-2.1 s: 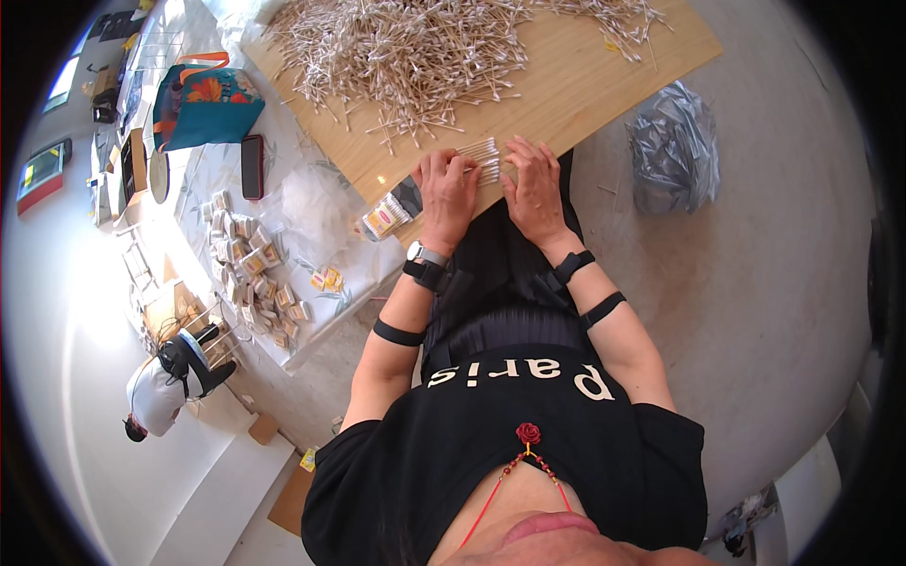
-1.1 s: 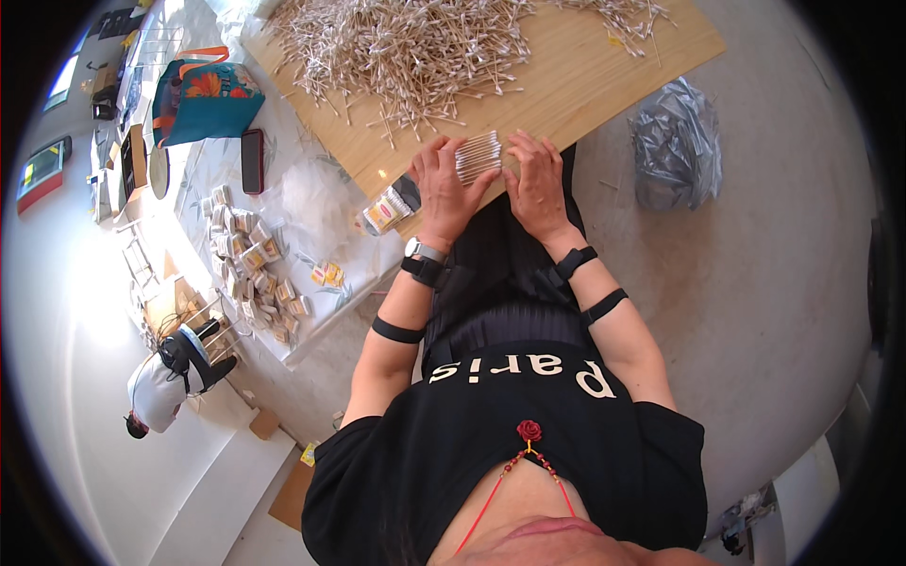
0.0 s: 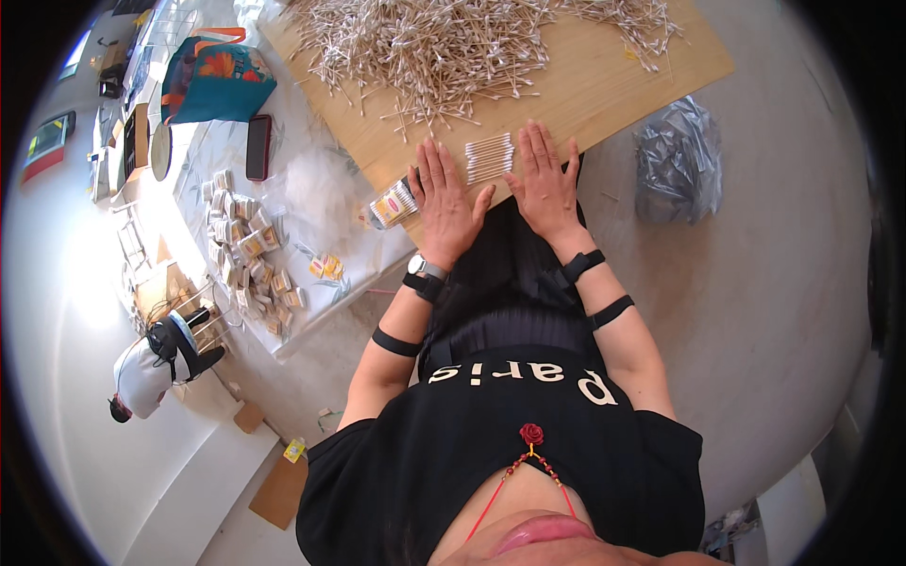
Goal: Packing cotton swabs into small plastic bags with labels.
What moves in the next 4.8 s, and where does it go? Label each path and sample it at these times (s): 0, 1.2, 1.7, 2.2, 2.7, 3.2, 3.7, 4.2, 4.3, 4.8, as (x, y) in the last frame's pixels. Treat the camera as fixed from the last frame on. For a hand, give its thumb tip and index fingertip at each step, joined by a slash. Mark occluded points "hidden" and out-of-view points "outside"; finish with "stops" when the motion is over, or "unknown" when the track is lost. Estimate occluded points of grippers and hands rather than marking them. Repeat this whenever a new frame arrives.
small bunch of cotton swabs: (488, 157) (486, 157) (483, 158) (479, 160) (474, 162) (473, 167) (469, 165) (471, 164) (471, 162) hidden

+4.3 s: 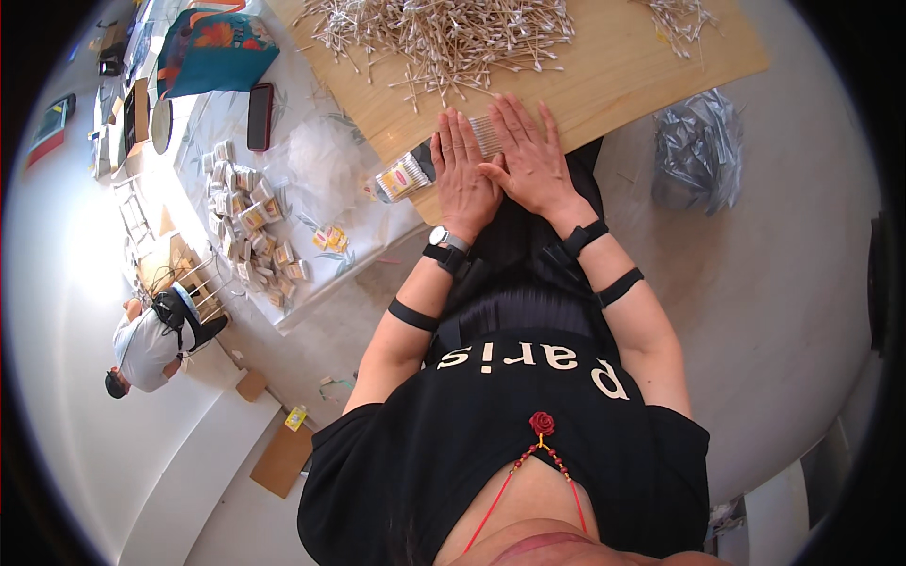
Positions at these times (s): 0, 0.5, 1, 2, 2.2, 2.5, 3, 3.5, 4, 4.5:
small bunch of cotton swabs: (486, 136) hidden hidden (488, 134) (488, 134) (489, 134) (429, 160) (431, 159) (431, 159) (421, 163)
left hand: (501, 156)/(461, 115) (504, 153)/(482, 112) unknown
right hand: (477, 167)/(492, 106) (476, 165)/(490, 108) (480, 162)/(493, 109) (490, 159)/(495, 110) (496, 160)/(493, 112) (483, 159)/(493, 111) (436, 186)/(436, 138) (438, 186)/(437, 137) (434, 188)/(436, 138) (432, 186)/(420, 145)

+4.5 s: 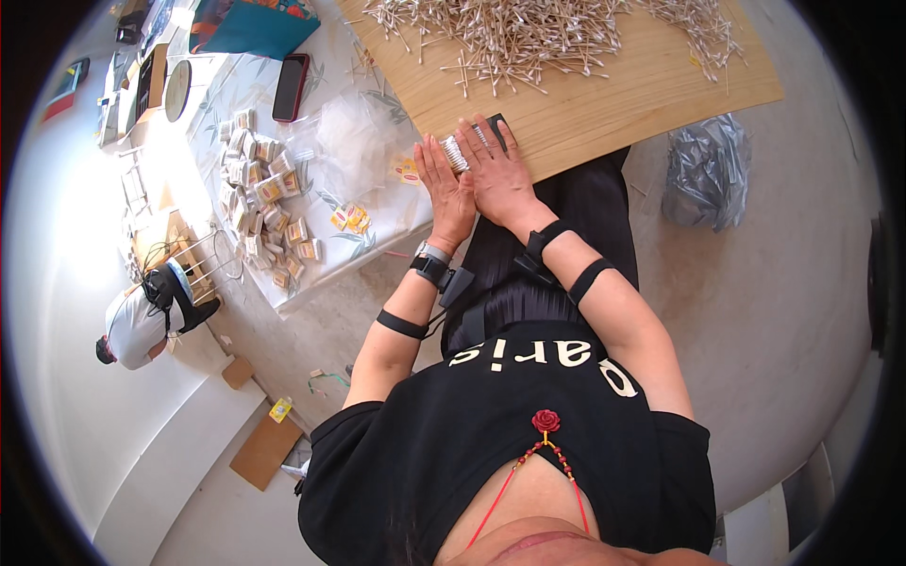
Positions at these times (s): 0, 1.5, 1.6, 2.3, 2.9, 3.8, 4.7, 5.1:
right hand: (466, 174)/(459, 132) (458, 179)/(445, 135) (459, 182)/(451, 133) (466, 185)/(471, 127) (463, 184)/(463, 131) (453, 181)/(455, 130) (446, 183)/(452, 129) unknown

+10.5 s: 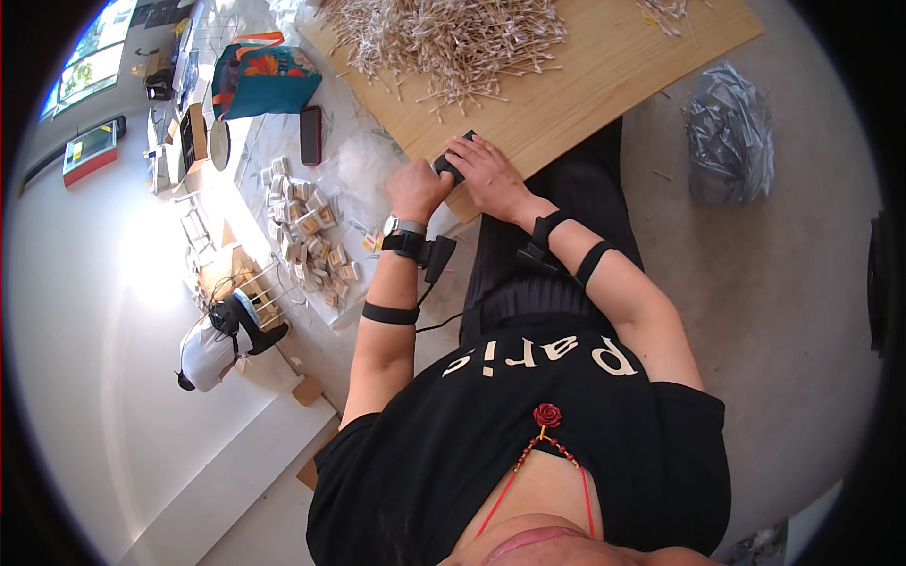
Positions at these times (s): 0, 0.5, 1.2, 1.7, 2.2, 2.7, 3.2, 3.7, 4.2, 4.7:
small labeled plastic swab bag: (432, 184) (428, 184) (421, 184) stops
right hand: (468, 178)/(450, 156) (470, 178)/(449, 157) (450, 192)/(439, 166) (453, 198)/(440, 169) (450, 199)/(437, 171) (455, 203)/(436, 176) (447, 174)/(436, 159) (444, 174)/(418, 156) (454, 203)/(439, 175) (449, 211)/(438, 171)

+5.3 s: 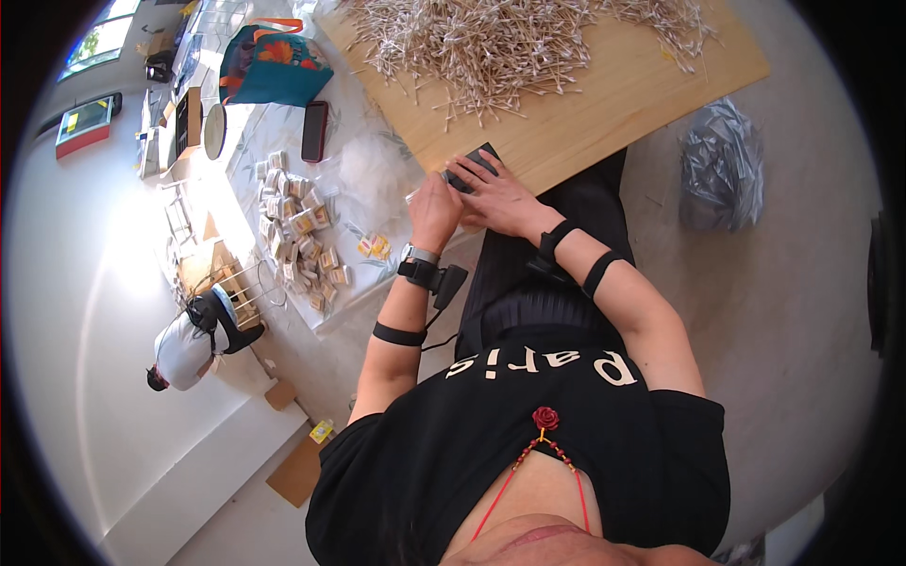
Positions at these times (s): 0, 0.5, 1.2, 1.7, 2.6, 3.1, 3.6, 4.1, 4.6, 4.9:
small labeled plastic swab bag: (425, 194) (442, 186) stops
left hand: (450, 186)/(442, 186) (430, 177)/(430, 179) (423, 184)/(427, 177) (425, 184)/(436, 176) (421, 185)/(428, 172) (416, 186)/(422, 171) (418, 190)/(423, 174) (394, 195)/(421, 174) (401, 193)/(419, 174) (423, 189)/(423, 173)
right hand: (465, 221)/(447, 186) (475, 207)/(457, 189) (455, 181)/(464, 177) (458, 182)/(463, 166) (455, 175)/(445, 142) (459, 184)/(448, 148) (454, 176)/(450, 138) (449, 172)/(451, 136) (453, 172)/(443, 141) (451, 170)/(441, 141)

